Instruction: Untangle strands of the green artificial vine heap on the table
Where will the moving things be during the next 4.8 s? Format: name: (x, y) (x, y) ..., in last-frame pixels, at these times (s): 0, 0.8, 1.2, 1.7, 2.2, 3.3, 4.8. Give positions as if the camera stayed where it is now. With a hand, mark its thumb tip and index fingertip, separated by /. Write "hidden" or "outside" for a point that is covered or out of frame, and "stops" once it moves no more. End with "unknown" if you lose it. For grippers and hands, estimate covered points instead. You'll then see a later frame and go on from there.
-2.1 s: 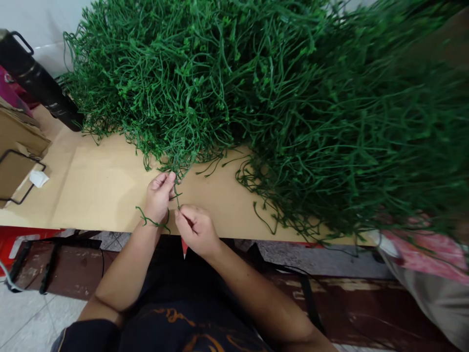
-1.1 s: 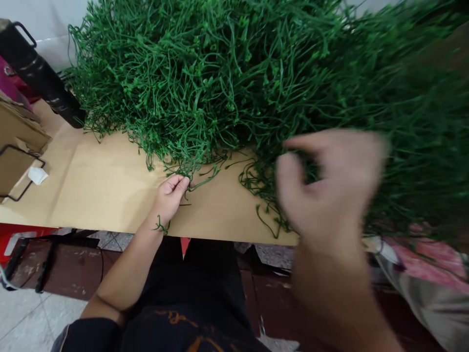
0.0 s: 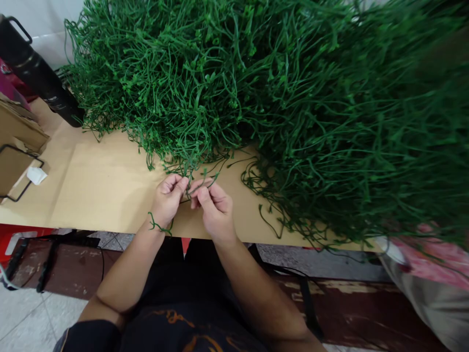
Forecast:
green plastic vine sprig: (205, 182) (205, 183) (201, 186) (200, 188) (188, 200) (204, 195) hidden
left hand: (192, 178)/(184, 190) (191, 176)/(187, 186) (190, 176)/(185, 188) (186, 173)/(183, 186) (182, 174)/(180, 188) (184, 171)/(181, 184) (192, 186)/(188, 197)
right hand: (200, 187)/(194, 198) (194, 188)/(197, 181) (201, 183)/(193, 197) (202, 188)/(191, 200) (189, 196)/(188, 215) (203, 181)/(204, 194) (284, 153)/(296, 121)

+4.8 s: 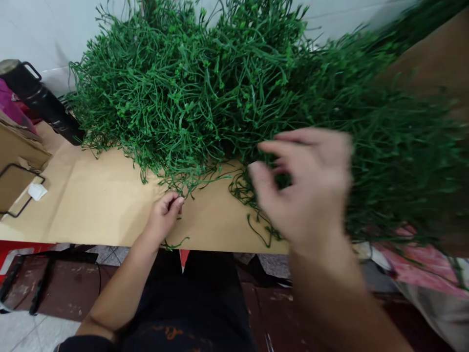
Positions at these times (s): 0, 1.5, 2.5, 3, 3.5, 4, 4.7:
small tangled clump of green vine: (182, 192) (181, 200) (170, 197) (171, 197) (173, 198) (162, 189) (171, 196)
left hand: (182, 199)/(180, 209) (175, 197)/(179, 193) (164, 189)/(166, 193) (166, 190)/(171, 193) (168, 192)/(173, 195) (155, 181)/(159, 188) (170, 191)/(174, 194)
right hand: (254, 169)/(260, 143) (188, 196)/(188, 194) unknown

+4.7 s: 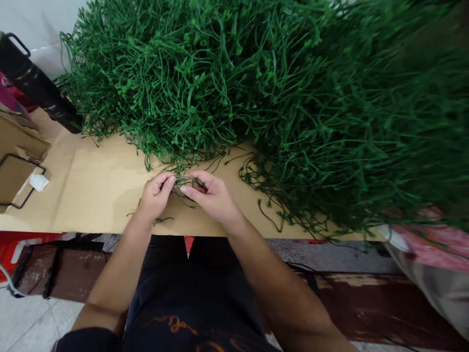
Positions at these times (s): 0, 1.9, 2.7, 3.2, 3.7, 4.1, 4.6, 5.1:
small tangled clump of green vine: (178, 183) (183, 176) (181, 179) (175, 176) (178, 176) (177, 173) (175, 172) (177, 177)
green plastic vine sprig: hidden hidden (189, 182) (186, 215) hidden hidden hidden hidden
left hand: (176, 177)/(180, 181) (176, 178)/(178, 181) (176, 178)/(179, 179) (166, 171)/(167, 177) (173, 175)/(175, 180) (172, 174)/(176, 179) (171, 175)/(176, 177) (180, 180)/(182, 171)
right hand: (179, 187)/(182, 180) (259, 149)/(247, 156) (191, 183)/(197, 194) (196, 232)/(220, 250) (318, 129)/(336, 93) (182, 176)/(184, 182) (176, 180)/(182, 182) (178, 178)/(179, 185)

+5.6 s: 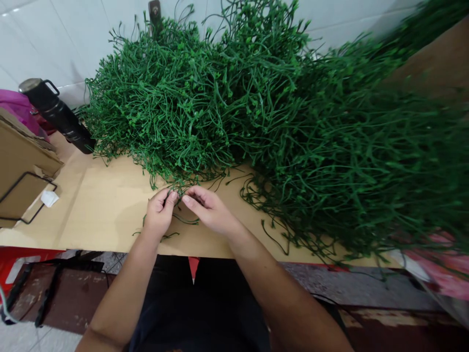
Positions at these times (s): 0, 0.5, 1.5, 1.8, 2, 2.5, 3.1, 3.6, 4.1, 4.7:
green plastic vine sprig: hidden hidden hidden hidden hidden (182, 228) (183, 226) (188, 221) (190, 211) (183, 217)
right hand: (182, 197)/(186, 204) (182, 196)/(184, 208) (182, 198)/(187, 203) (180, 200)/(186, 205) (179, 201)/(186, 202) (179, 206)/(189, 210) (186, 196)/(186, 211) (187, 197)/(193, 211) (197, 200)/(197, 214) (183, 200)/(183, 211)

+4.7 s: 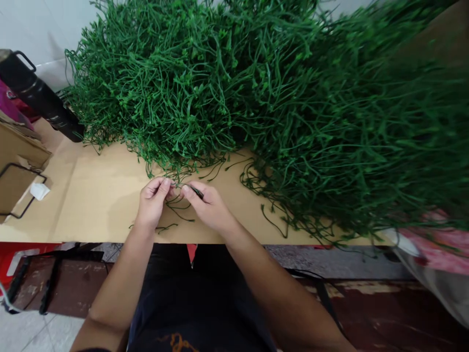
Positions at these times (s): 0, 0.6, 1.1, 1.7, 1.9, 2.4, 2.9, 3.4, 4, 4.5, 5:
small tangled clump of green vine: (173, 188) (163, 185) (163, 185) (161, 189) (160, 189) (160, 191) (166, 197) (161, 195) (158, 196) (165, 202) (159, 190)
green plastic vine sprig: (181, 205) (166, 239) hidden hidden hidden hidden hidden hidden hidden hidden hidden
green plastic vine sprig: hidden hidden hidden hidden hidden hidden (179, 208) (171, 203) (167, 209) (174, 225) (178, 275)
left hand: (173, 180)/(174, 185) (159, 171)/(158, 182) (158, 174)/(161, 179) (156, 173)/(156, 179) (156, 173)/(156, 180) (153, 172)/(156, 181) (162, 172)/(164, 184) (157, 173)/(158, 183) (156, 172)/(157, 183) (166, 175)/(167, 189) (155, 172)/(156, 184)
right hand: (181, 187)/(182, 199) (165, 239)/(172, 251) (219, 180)/(220, 162) (164, 197)/(167, 187) (163, 197)/(165, 191) (168, 199)/(171, 202) (173, 222)/(175, 233) (166, 213)/(160, 187) (165, 212)/(167, 217) (172, 225)/(178, 236) (168, 274)/(171, 287)

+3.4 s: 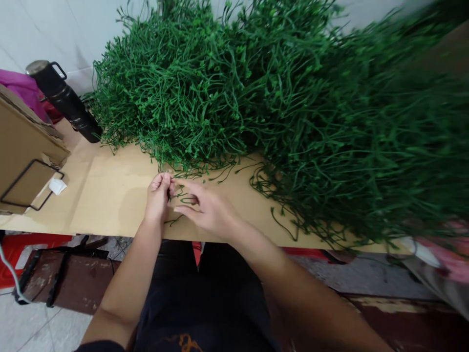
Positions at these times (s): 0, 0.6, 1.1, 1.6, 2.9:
small tangled clump of green vine: (174, 192) (171, 193) (178, 198) (172, 188) (201, 204)
green plastic vine sprig: (183, 199) (179, 205) (186, 220) (190, 265) hidden
left hand: (171, 171)/(172, 181) (171, 170)/(171, 181) (180, 172)/(179, 186) (169, 170)/(169, 182) (208, 202)/(207, 212)
right hand: (179, 208)/(174, 184) (177, 209)/(178, 214) (184, 221)/(190, 231) (181, 264)/(184, 276) (211, 211)/(221, 227)

